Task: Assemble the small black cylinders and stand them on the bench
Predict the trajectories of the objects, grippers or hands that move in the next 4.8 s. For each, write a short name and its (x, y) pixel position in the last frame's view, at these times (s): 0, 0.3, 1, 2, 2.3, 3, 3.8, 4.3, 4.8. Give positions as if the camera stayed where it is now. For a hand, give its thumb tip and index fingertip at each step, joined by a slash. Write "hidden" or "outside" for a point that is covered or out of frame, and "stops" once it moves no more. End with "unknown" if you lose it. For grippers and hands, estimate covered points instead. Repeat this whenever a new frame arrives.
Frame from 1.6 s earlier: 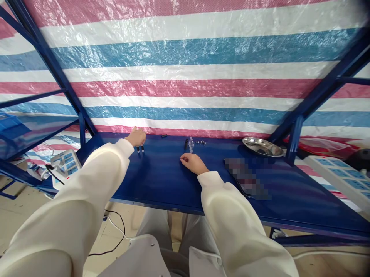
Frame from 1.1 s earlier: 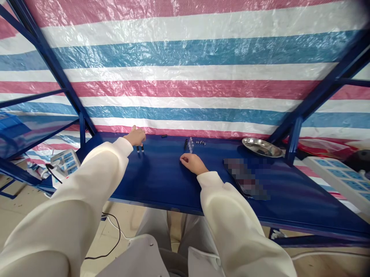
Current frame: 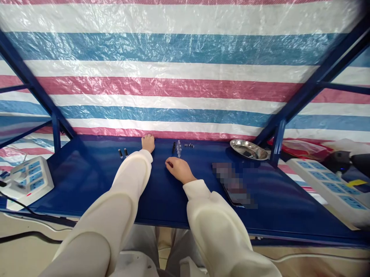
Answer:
small black cylinder: (154, 134) (155, 133) (154, 153) (160, 155) (160, 154) (159, 157) stops
left hand: (152, 140)/(154, 140) (155, 135)/(155, 133) (153, 150)/(154, 151) (157, 153)/(157, 153) (157, 154)/(156, 152) (154, 156)/(156, 154) (154, 155)/(157, 156) stops
right hand: (167, 163)/(165, 164) (176, 161)/(175, 161) (172, 161)/(176, 154) (172, 155)/(171, 154) (173, 153)/(173, 153) (171, 155)/(171, 155) (167, 158)/(167, 158) stops

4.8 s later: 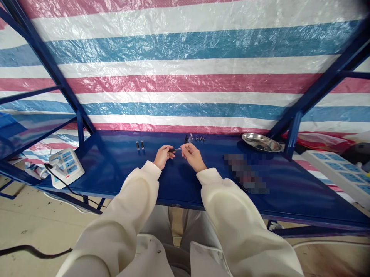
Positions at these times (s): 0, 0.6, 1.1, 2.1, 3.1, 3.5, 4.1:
small black cylinder: (172, 150) (179, 148) (179, 146) (148, 145) stops
left hand: (170, 146)/(172, 148) (172, 142)/(178, 142) (178, 146)/(176, 146) (146, 141)/(147, 143) (146, 142)/(145, 141) (180, 146)/(184, 139) (183, 145)/(185, 143)
right hand: (182, 147)/(181, 148) (183, 147)/(183, 147) (184, 145)/(184, 145) (178, 152)/(178, 154) (179, 151)/(179, 155) (188, 152)/(186, 151) (186, 152)/(188, 146)

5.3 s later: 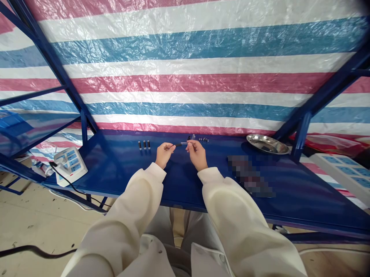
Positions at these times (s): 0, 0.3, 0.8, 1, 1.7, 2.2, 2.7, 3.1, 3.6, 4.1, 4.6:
small black cylinder: (177, 145) (178, 145) (182, 147) (182, 147) (158, 142) (154, 144) stops
left hand: (177, 146)/(174, 146) (176, 145)/(174, 146) (180, 147)/(179, 148) (178, 146)/(177, 147) (157, 139)/(157, 140) (153, 141)/(153, 142) (153, 141)/(153, 142) (152, 140)/(152, 142) (151, 141)/(152, 142) (174, 138)/(177, 133) (186, 147)/(191, 136)
right hand: (189, 143)/(187, 142) (190, 142)/(188, 142) (189, 143)/(185, 141) (185, 151)/(184, 140) (183, 153)/(179, 145) (183, 154)/(179, 146) (183, 154)/(179, 147) (183, 154)/(179, 147) (183, 154)/(179, 147) (192, 150)/(189, 146) (192, 151)/(191, 143)

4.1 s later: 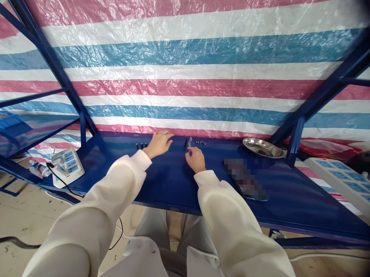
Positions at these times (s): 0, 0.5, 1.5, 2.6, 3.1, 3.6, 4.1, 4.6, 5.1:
small black cylinder: (186, 143) (186, 143) (176, 146) (178, 147) (179, 149) (180, 149) (182, 149) (155, 145) (155, 147)
left hand: (171, 140)/(174, 136) (183, 150)/(188, 139) (173, 146)/(172, 146) (176, 148)/(175, 148) (177, 151)/(176, 150) (178, 151)/(177, 149) (181, 150)/(182, 150) (154, 142)/(155, 142) (154, 144)/(155, 144)
right hand: (189, 153)/(186, 148) (189, 153)/(188, 146) (184, 152)/(187, 147) (187, 144)/(186, 146) (183, 146)/(184, 148) (184, 146)/(184, 148) (184, 146)/(180, 148) (179, 150)/(177, 150) (178, 151)/(177, 151)

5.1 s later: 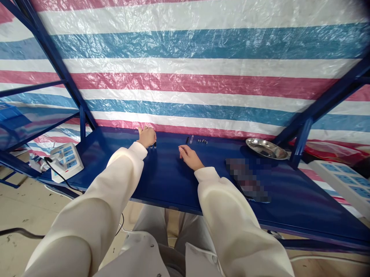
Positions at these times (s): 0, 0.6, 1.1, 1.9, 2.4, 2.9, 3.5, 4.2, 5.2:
small black cylinder: (187, 141) (187, 141) (187, 141) (187, 140) (179, 145) (181, 143) (180, 144) (179, 145) (164, 145)
left hand: (154, 141)/(155, 141) (155, 140)/(156, 139) (183, 150)/(189, 138) (185, 142)/(184, 143) (178, 146)/(178, 148) (177, 145)/(177, 146) (177, 146)/(177, 146) (177, 144)/(178, 145) (144, 131)/(153, 134)
right hand: (179, 148)/(177, 149) (180, 149)/(177, 149) (191, 149)/(194, 143) (189, 151)/(191, 143) (184, 147)/(189, 141) (188, 141)/(190, 136) (190, 138)/(189, 141) (179, 143)/(177, 152) (164, 149)/(163, 149)

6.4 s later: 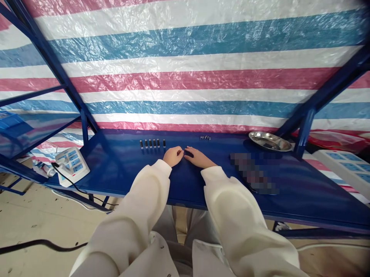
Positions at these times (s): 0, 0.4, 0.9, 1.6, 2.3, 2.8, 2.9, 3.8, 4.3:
small black cylinder: (164, 143) (164, 143) (164, 143) (164, 143) (165, 141) (180, 146) (182, 145) (188, 148) (179, 145)
left hand: (183, 152)/(183, 156) (182, 153)/(183, 156) (182, 153)/(183, 156) (182, 151)/(183, 155) (167, 142)/(166, 138) (180, 142)/(179, 144) (182, 141)/(180, 144) (187, 147)/(184, 152) (179, 140)/(178, 145)

